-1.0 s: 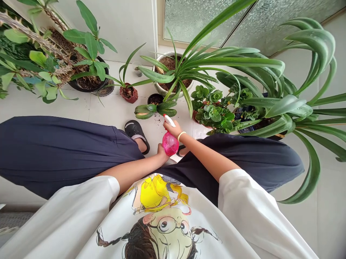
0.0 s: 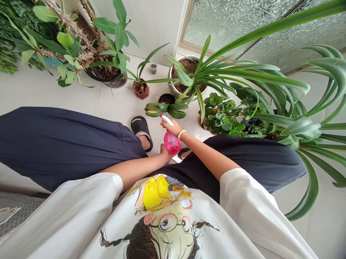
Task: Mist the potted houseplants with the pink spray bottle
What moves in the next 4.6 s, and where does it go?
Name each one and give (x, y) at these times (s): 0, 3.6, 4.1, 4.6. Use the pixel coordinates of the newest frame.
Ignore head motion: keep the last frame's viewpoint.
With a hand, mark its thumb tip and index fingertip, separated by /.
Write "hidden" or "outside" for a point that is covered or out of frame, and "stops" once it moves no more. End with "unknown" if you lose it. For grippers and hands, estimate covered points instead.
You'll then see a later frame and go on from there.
pink spray bottle: (172, 140) (115, 104) (136, 103) (155, 114)
left hand: (166, 141)/(172, 139) (133, 130)/(95, 95) (144, 113)/(128, 96) (160, 119)/(151, 110)

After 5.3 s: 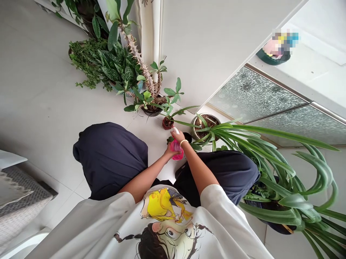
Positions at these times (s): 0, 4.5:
pink spray bottle: (176, 147) (169, 136)
left hand: (181, 153)/(174, 144) (178, 120)/(176, 124)
right hand: (171, 132)/(173, 135) (165, 136)/(172, 131)

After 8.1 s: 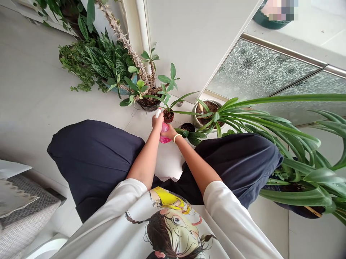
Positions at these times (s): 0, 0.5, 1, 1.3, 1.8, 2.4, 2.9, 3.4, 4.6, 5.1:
pink spray bottle: (164, 131) (157, 130) (156, 133) (156, 130) (159, 130) (155, 133) (160, 126) (160, 129) (156, 124) (156, 123)
right hand: (159, 135)/(163, 126) (151, 135)/(155, 125) (152, 138)/(156, 127) (153, 135)/(158, 126) (154, 135)/(160, 126) (152, 137)/(153, 130) (156, 127)/(160, 123) (158, 128)/(159, 125) (153, 122)/(155, 119) (153, 120)/(154, 118)

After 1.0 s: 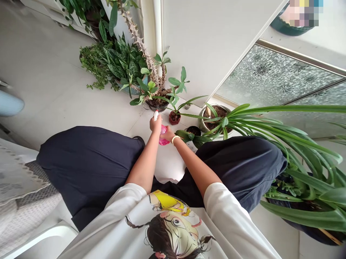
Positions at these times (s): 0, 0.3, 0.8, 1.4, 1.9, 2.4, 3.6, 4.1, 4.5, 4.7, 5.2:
pink spray bottle: (162, 133) (162, 131) (166, 131) (161, 133) (167, 127) (167, 129) (163, 125) (163, 123) (165, 123) (168, 121) (170, 124)
left hand: (160, 117)/(162, 119) (164, 115)/(166, 117) (171, 115)/(171, 113) (170, 117)/(173, 116) (170, 117)/(167, 117) (173, 117)/(172, 118) (163, 106)/(164, 110) unknown
right hand: (158, 138)/(163, 128) (159, 135)/(164, 126) (161, 135)/(166, 127) (158, 137)/(160, 131) (163, 128)/(167, 124) (165, 128)/(166, 126) (160, 123)/(162, 120) (161, 120)/(162, 118) (165, 118)/(164, 116) (172, 114)/(167, 113) (177, 118)/(173, 118)

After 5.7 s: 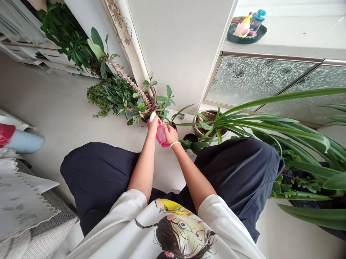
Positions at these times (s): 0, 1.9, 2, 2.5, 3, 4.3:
pink spray bottle: (162, 133) (162, 126) (161, 126) (161, 126) (148, 129) (120, 114)
left hand: (158, 117)/(158, 119) (166, 109)/(166, 108) (166, 109)/(166, 110) (165, 109)/(164, 108) (148, 106)/(148, 106) (115, 82)/(111, 78)
right hand: (163, 126)/(161, 129) (170, 117)/(165, 123) (170, 118)/(165, 123) (167, 117)/(164, 123) (155, 116)/(150, 122) (110, 107)/(120, 108)

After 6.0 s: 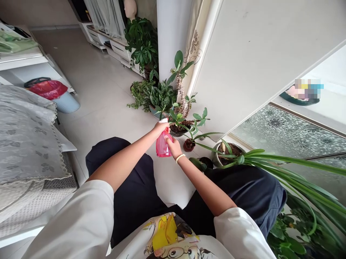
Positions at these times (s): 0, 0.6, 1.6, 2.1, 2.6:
pink spray bottle: (163, 142) (163, 145) (156, 133) stops
left hand: (172, 126)/(169, 126) (172, 129)/(170, 129) (162, 117)/(160, 115) (162, 118)/(160, 117) unknown
right hand: (165, 135)/(166, 142) (165, 138)/(166, 144) (158, 126)/(159, 133) stops

